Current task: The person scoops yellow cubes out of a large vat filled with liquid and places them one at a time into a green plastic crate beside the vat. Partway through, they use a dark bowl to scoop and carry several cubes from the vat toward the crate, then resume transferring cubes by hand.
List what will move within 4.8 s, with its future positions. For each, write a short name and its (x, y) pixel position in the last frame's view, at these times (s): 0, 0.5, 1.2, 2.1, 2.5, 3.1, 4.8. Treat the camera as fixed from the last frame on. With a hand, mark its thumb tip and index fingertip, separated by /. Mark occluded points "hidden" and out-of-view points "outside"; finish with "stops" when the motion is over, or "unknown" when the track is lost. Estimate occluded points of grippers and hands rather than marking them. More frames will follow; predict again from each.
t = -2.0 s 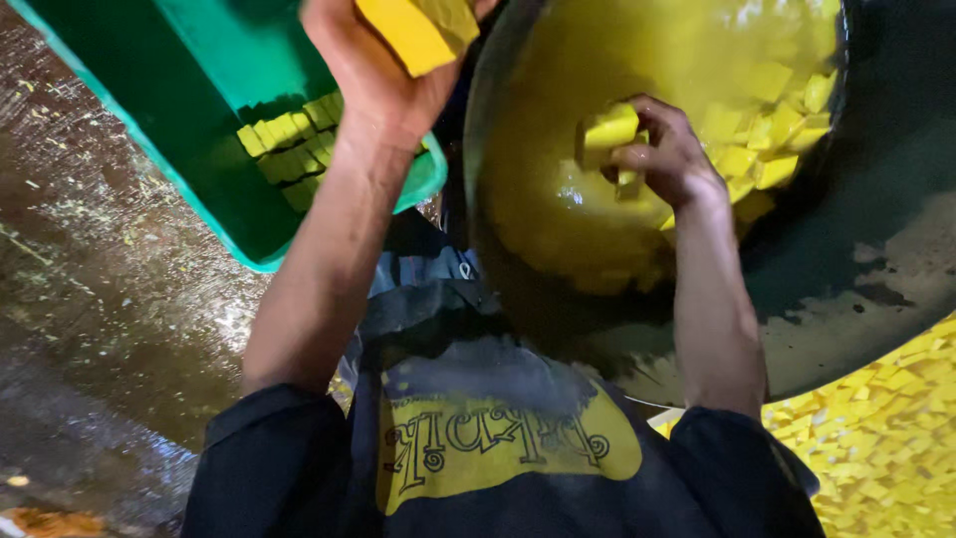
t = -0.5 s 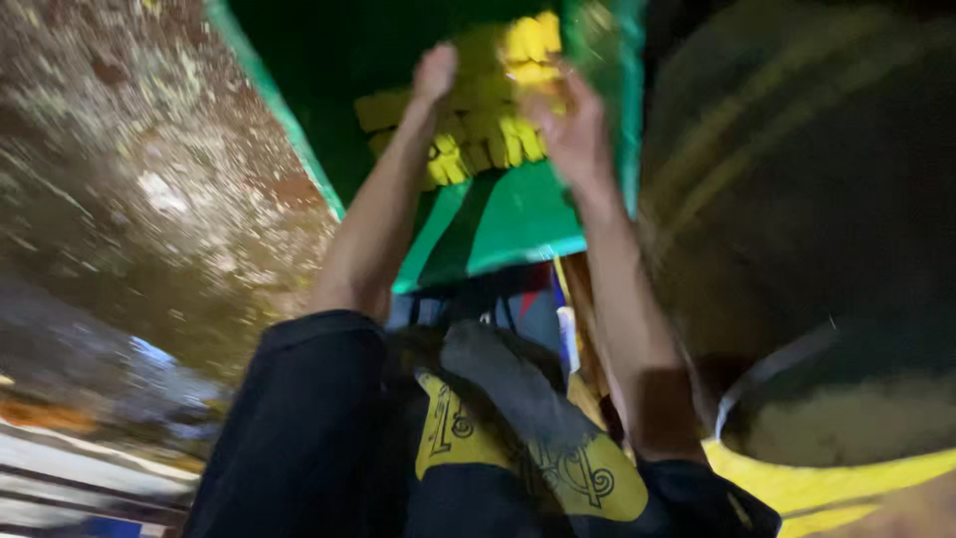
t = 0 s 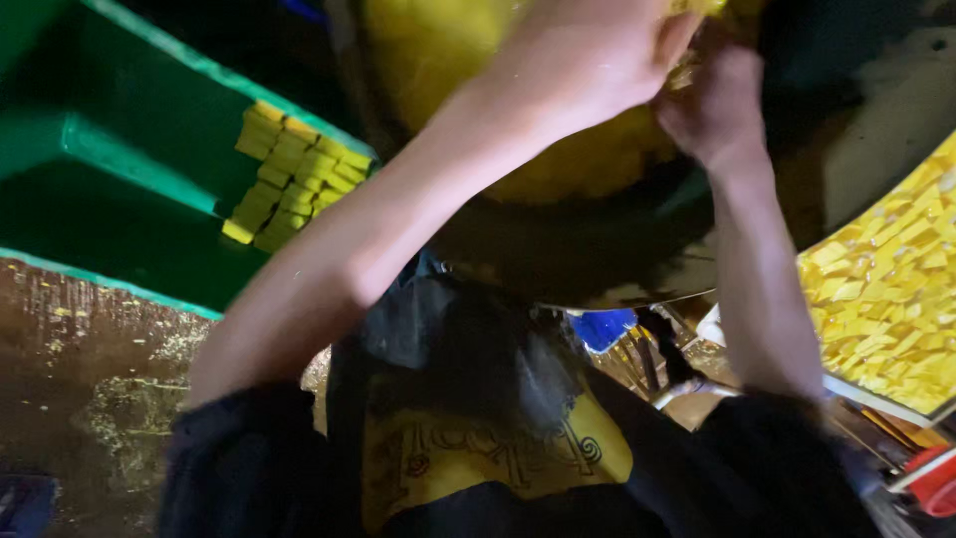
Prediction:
left hand: (658, 45)/(651, 29) (532, 183)/(530, 175) (466, 42)/(456, 35) outside outside outside outside
right hand: (630, 69)/(640, 20) (632, 71)/(645, 68) outside outside outside outside outside

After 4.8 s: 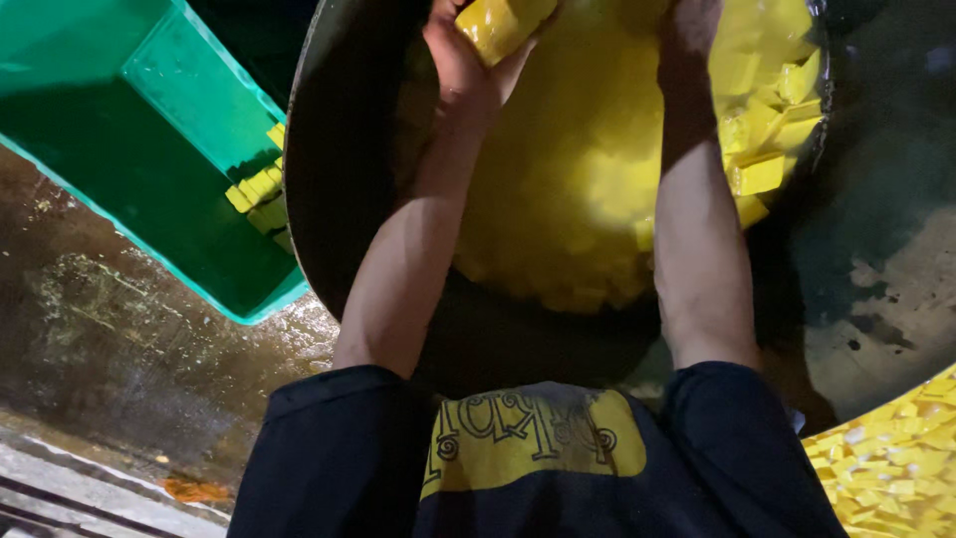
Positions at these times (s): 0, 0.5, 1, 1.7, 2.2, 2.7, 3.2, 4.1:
stack of yellow cubes: (503, 21) (518, 44) (220, 135) (223, 175) (287, 190) (299, 166) (269, 182) (287, 160)
handful of yellow cubes: hidden hidden (386, 160) (394, 122) hidden hidden hidden hidden
handful of yellow cubes: hidden hidden hidden hidden hidden (512, 115) (258, 207) hidden
left hand: outside outside (160, 143)/(174, 74) (175, 186)/(197, 130) (242, 204)/(261, 150) (253, 179)/(280, 124) (274, 155)/(297, 109) (296, 209)/(325, 201)
right hand: (665, 10)/(681, 3) (595, 13)/(601, 9) (386, 177)/(378, 116) (362, 69)/(348, 17) (553, 5)/outside (512, 127)/(503, 88) (234, 217)/(226, 165) (275, 149)/(293, 130)

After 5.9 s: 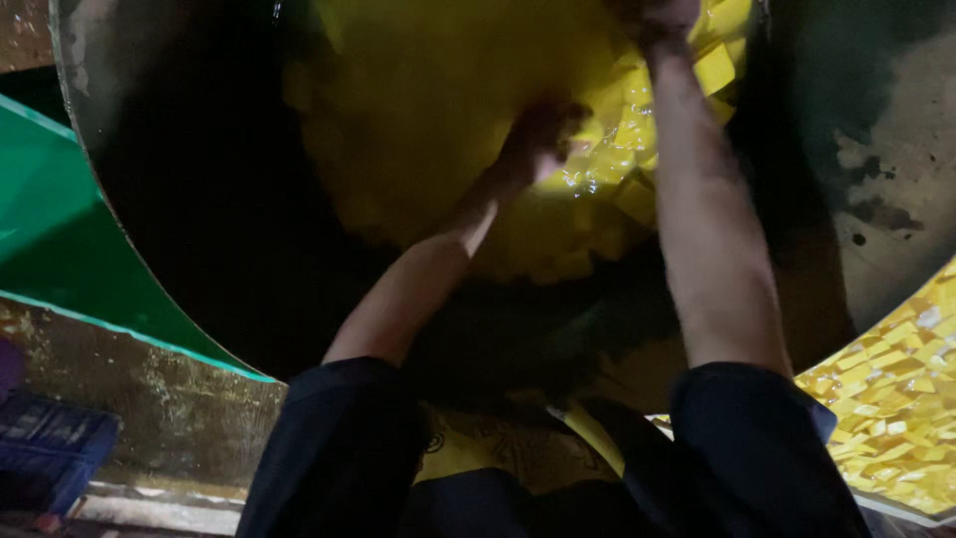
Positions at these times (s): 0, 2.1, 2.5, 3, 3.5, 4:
stack of yellow cubes: hidden (227, 212) (210, 266) (274, 223) (254, 171) hidden
handful of yellow cubes: hidden (492, 147) (192, 320) hidden hidden hidden
left hand: (580, 141)/(583, 101) (126, 229)/(157, 191) (208, 230)/(212, 172) (238, 193)/(260, 167) (194, 164)/(219, 147) (266, 205)/(259, 182)
right hand: (636, 8)/(644, 21) (490, 141)/(486, 102) (188, 341)/(161, 296) (240, 249)/(243, 204) (250, 160)/(263, 135) (377, 385)/(370, 339)

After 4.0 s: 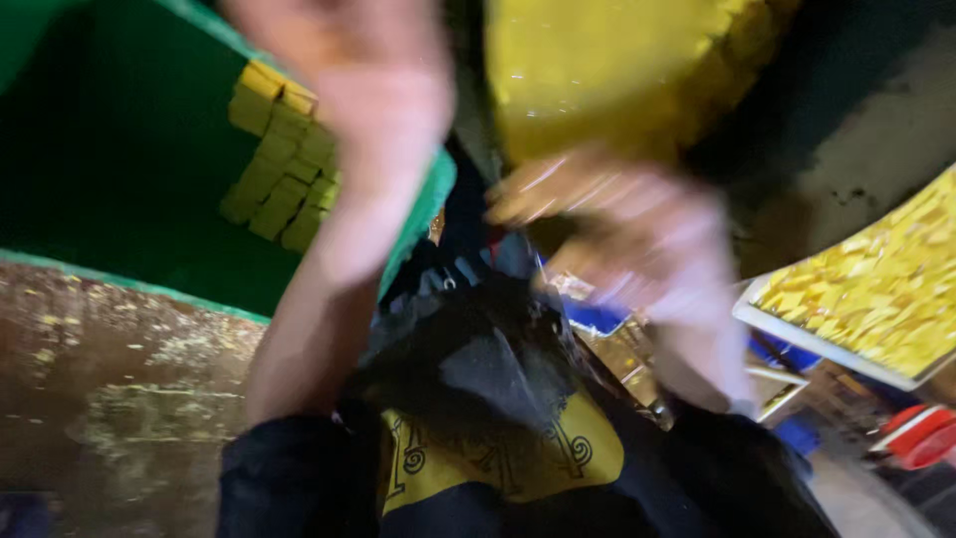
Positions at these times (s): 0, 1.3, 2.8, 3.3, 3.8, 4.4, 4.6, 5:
stack of yellow cubes: hidden hidden hidden hidden (372, 63) (308, 177) (304, 159) (251, 152)
left hand: (426, 16)/outside outside unknown
right hand: (565, 247)/(558, 187) outside (573, 13)/outside (466, 101)/(483, 85) (549, 76)/(523, 38) (296, 222)/(232, 151) (273, 198)/(242, 155) (224, 176)/(220, 148)

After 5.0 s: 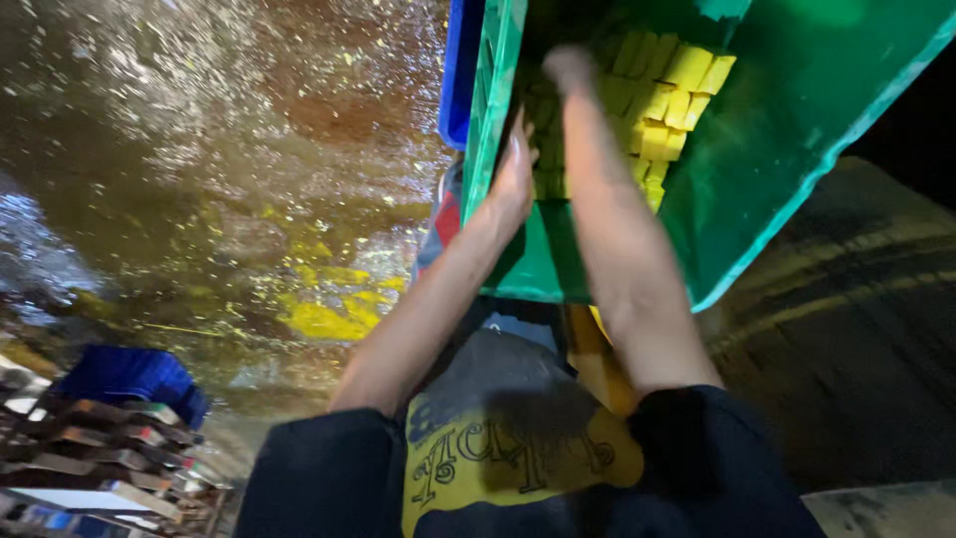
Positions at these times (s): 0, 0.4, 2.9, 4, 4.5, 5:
stack of yellow cubes: hidden hidden (824, 246) (916, 314) hidden hidden
left hand: (521, 90)/(521, 71) (603, 88)/(608, 67) (808, 218)/(803, 188) (904, 247)/(904, 246) unknown
right hand: (526, 18)/outside (682, 199)/(708, 153) (784, 247)/(798, 246) (806, 279)/(825, 276) (768, 231)/(801, 218) (873, 380)/(898, 343)

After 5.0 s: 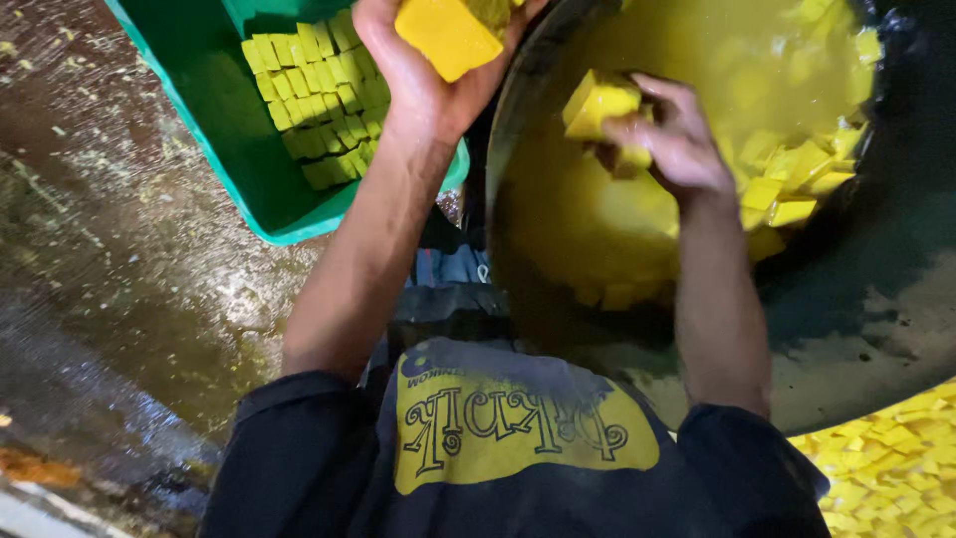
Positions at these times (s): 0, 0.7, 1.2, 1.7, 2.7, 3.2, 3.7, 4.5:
stack of yellow cubes: hidden (338, 75) outside outside hidden hidden hidden hidden
right hand: (613, 121)/(624, 78) (347, 106)/outside (326, 4)/outside outside (621, 240)/(622, 229) (758, 155)/(734, 162) unknown

